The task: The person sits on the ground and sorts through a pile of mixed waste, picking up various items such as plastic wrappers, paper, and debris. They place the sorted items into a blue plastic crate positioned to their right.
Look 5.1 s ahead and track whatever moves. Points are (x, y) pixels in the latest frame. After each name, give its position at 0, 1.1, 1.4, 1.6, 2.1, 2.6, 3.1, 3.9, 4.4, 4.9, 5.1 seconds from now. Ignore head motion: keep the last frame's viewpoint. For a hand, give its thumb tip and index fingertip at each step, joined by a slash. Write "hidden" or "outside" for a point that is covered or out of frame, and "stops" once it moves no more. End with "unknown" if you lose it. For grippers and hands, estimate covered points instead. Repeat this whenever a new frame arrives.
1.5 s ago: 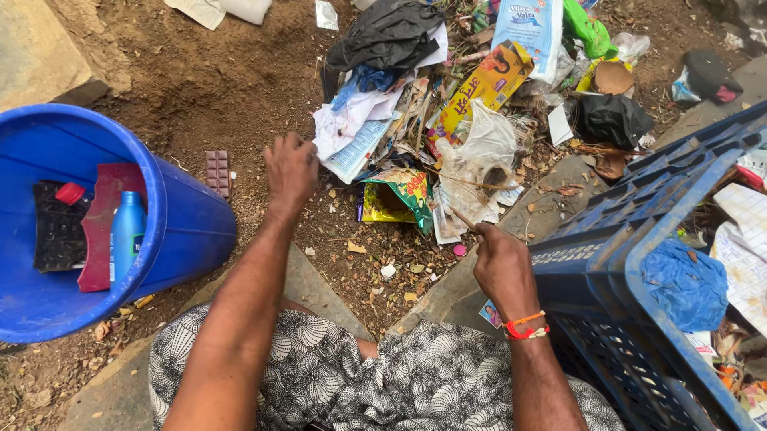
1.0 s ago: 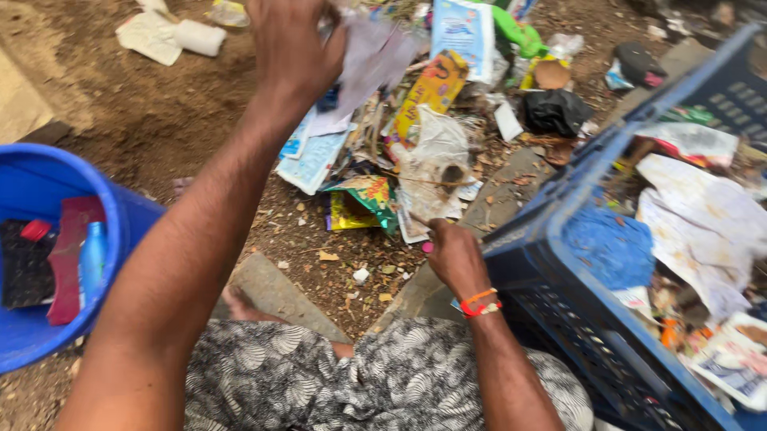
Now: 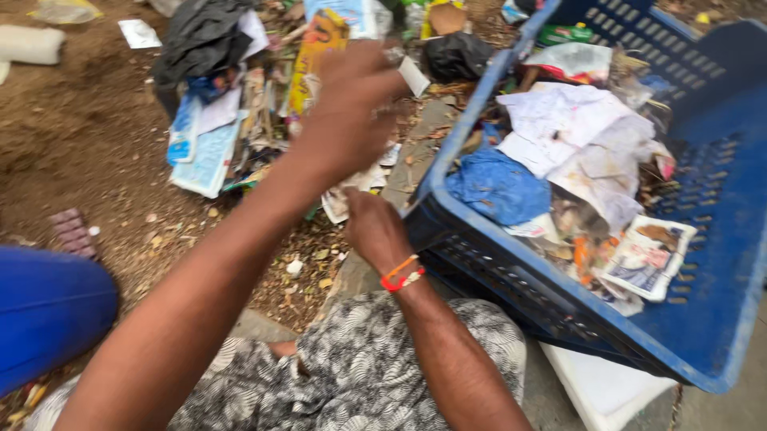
green snack wrapper: hidden (292, 187) (294, 179) (294, 118) (691, 96) (566, 237) stops
thin wooden stick: hidden (341, 194) (340, 193) (343, 195) (399, 202) (483, 213) (621, 231) (535, 205) (562, 124) (657, 105) (713, 94)
left hand: (395, 119)/(400, 101) (262, 189)/(264, 183) (261, 171)/(259, 172) (248, 134)/(239, 129) (563, 121)/(588, 112) (465, 168)/(475, 133) (472, 132)/(473, 91) (481, 142)/(466, 79) (471, 135)/(469, 82) (470, 126)/(462, 78) (480, 113)/(468, 72)
right hand: (354, 211)/(348, 193) (356, 204)/(352, 199) (355, 205)/(352, 202) (353, 212)/(351, 203) (344, 206)/(341, 198) (345, 219)/(352, 197) (692, 245)/(677, 236) (559, 197)/(555, 190) (602, 110)/(589, 107) (679, 120)/(688, 119) (752, 130)/(742, 131)

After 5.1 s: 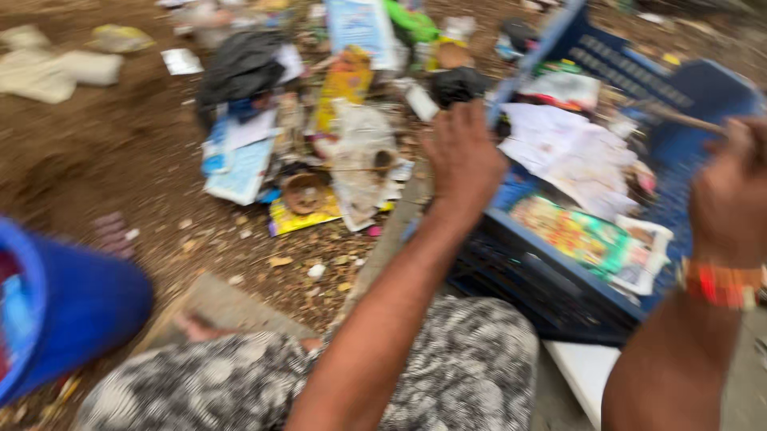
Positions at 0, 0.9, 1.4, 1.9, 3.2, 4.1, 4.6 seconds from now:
thin wooden stick: (677, 117) hidden hidden hidden hidden (262, 208) (252, 211)
pale blue plastic packet: (242, 174) (242, 174) (235, 166) (336, 55) (615, 130) stops
brown coconut shell half: (304, 193) (304, 193) (304, 193) (304, 193) (304, 193) (314, 196) (329, 221)
left hand: (486, 134)/(475, 101) (242, 220)/(230, 201) (224, 193)/(218, 188) (291, 90)/(279, 89) (292, 276)/(289, 256) (261, 219)/(255, 213) (252, 217)/(245, 209)
right hand: (710, 145)/(703, 146) (361, 241)/(362, 238) (363, 240)/(365, 240) (365, 241)/(366, 241) (358, 255)/(355, 249) (331, 189)/(337, 186) (350, 214)/(358, 224)

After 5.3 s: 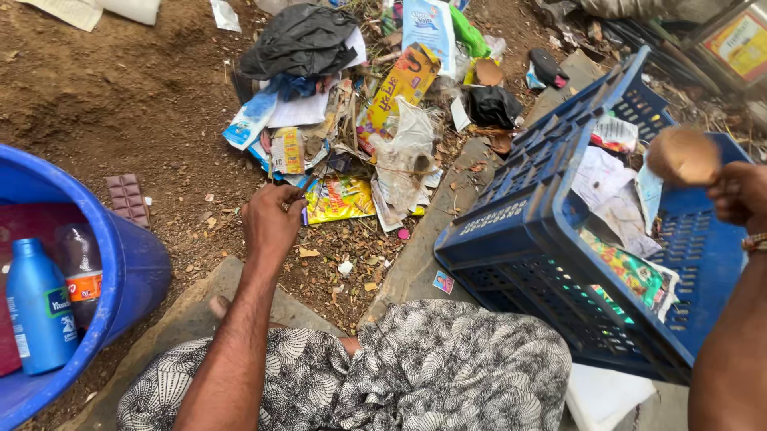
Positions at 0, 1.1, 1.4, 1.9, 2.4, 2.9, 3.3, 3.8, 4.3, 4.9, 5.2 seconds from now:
thin wooden stick: (302, 190) (315, 199) stops
brown coconut shell half: (683, 157) (592, 135) (592, 135) (592, 135) (592, 135) (592, 135) hidden hidden hidden hidden hidden
white plastic bag: (410, 134) (393, 138) (395, 136) (409, 141) (571, 9) (645, 158) (628, 161) stops
dirty clear plastic bag: (409, 175) (409, 175) (409, 175) (409, 175) (409, 175) (409, 175) (409, 175) (409, 175) (409, 175) (440, 167) (442, 106)
left hand: (303, 204)/(298, 197) (315, 212)/(309, 205) stops
right hand: (701, 167)/(699, 176) (402, 134)/(392, 111) (412, 135)/(393, 110) (438, 116)/(430, 96) (664, 16)/outside (737, 159)/(734, 155) (470, 247)/(470, 225) (407, 224)/(424, 210) (402, 229)/(417, 203) (421, 195)/(434, 176) (479, 106)/(490, 103)

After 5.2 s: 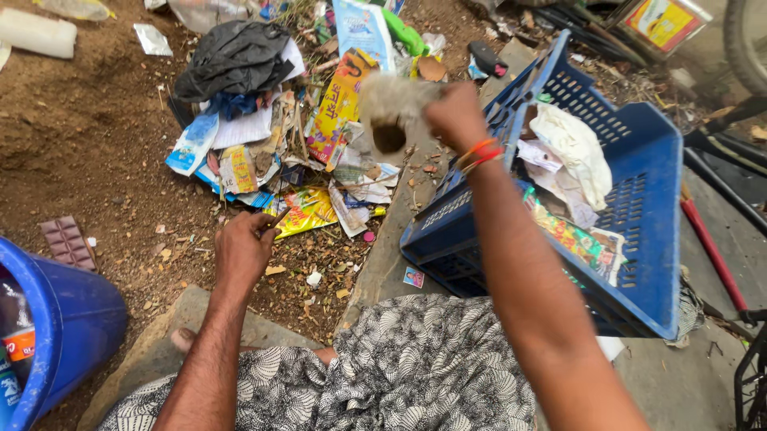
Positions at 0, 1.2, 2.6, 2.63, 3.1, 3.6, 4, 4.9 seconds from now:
thin wooden stick: (279, 217) (276, 213) (282, 214) (282, 215) (280, 216) (257, 204) (261, 200) (263, 199)
dirty clear plastic bag: (391, 108) (632, 217) stops
long yellow printed carton: (340, 104) (340, 104) (435, 101) (453, 99) (627, 129) (567, 181) stops
dry leaf debris: hidden hidden hidden hidden hidden (296, 164) (297, 144) (343, 166)
left hand: (277, 233)/(270, 223) (271, 230)/(265, 218) (278, 229)/(274, 219) (278, 229)/(275, 219) (280, 230)/(274, 219) (258, 219)/(253, 213) stops
right hand: (427, 105)/(438, 101) (458, 208)/(451, 189) (470, 103)/(468, 79) (491, 97)/(488, 71) (666, 162)/(671, 146) (351, 216)/(348, 198) (292, 146)/(314, 145) (347, 205)/(355, 195)

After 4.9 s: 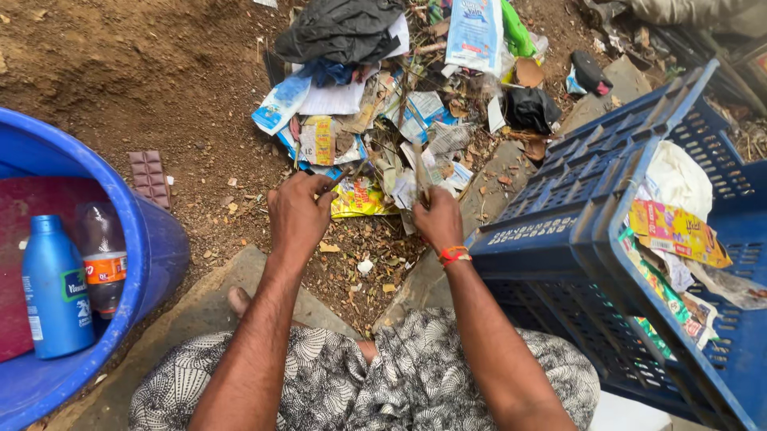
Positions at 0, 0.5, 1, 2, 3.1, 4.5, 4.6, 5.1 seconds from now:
dry leaf debris: (419, 162) (388, 166) (446, 131) (717, 239) stops
folded white printed paper scrap: (404, 192) (404, 192) (404, 192) (404, 192) (410, 192) (689, 189) stops
crumpled soiled newspaper piece: (441, 150) (441, 150) (441, 150) (441, 150) (441, 150) (441, 150) (441, 150) (418, 168)
right hand: (414, 202)/(424, 194) (394, 199)/(398, 183) (464, 150)/(469, 148) outside (414, 213)/(418, 210) (621, 193)/(619, 180) (501, 208)/(494, 188) (432, 156)/(438, 129)

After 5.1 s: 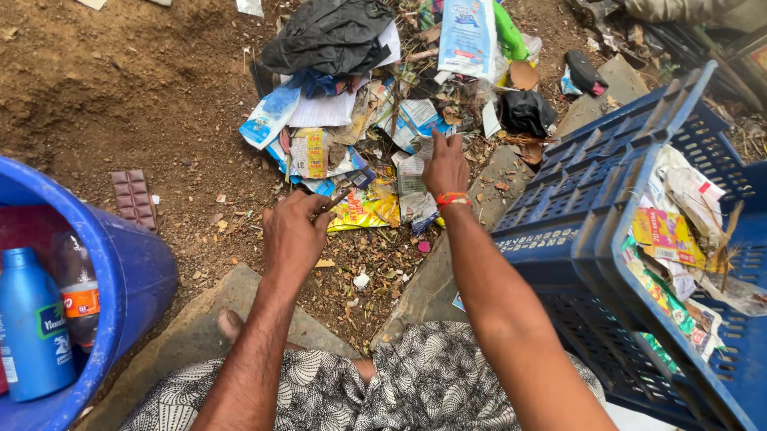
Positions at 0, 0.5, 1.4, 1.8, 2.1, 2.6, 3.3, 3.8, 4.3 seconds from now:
thin wooden stick: (337, 200) (338, 201) (337, 204) (339, 204) (331, 206) (282, 168) (282, 163) (285, 167) (289, 172)
crumpled soiled newspaper piece: (417, 174) (449, 180) (489, 132) outside (693, 205) stops
yellow and white newspaper scrap: (309, 153) (309, 153) (309, 153) (309, 153) (309, 153) (309, 153) (316, 149) (369, 203) (475, 170)
left hand: (332, 216)/(326, 207) (335, 218)/(329, 209) (333, 221)/(330, 211) (332, 222)/(327, 211) (326, 221)/(321, 210) (286, 187)/(279, 179) (285, 179)/(278, 171) (288, 185)/(281, 176) (289, 192)/(281, 182)
right hand: (431, 161)/(436, 133) (396, 181)/(419, 171) (539, 118)/(552, 116) outside outside (366, 197)/(370, 193) (329, 159)/(330, 168) (394, 215)/(394, 223) (508, 166)/(511, 181)

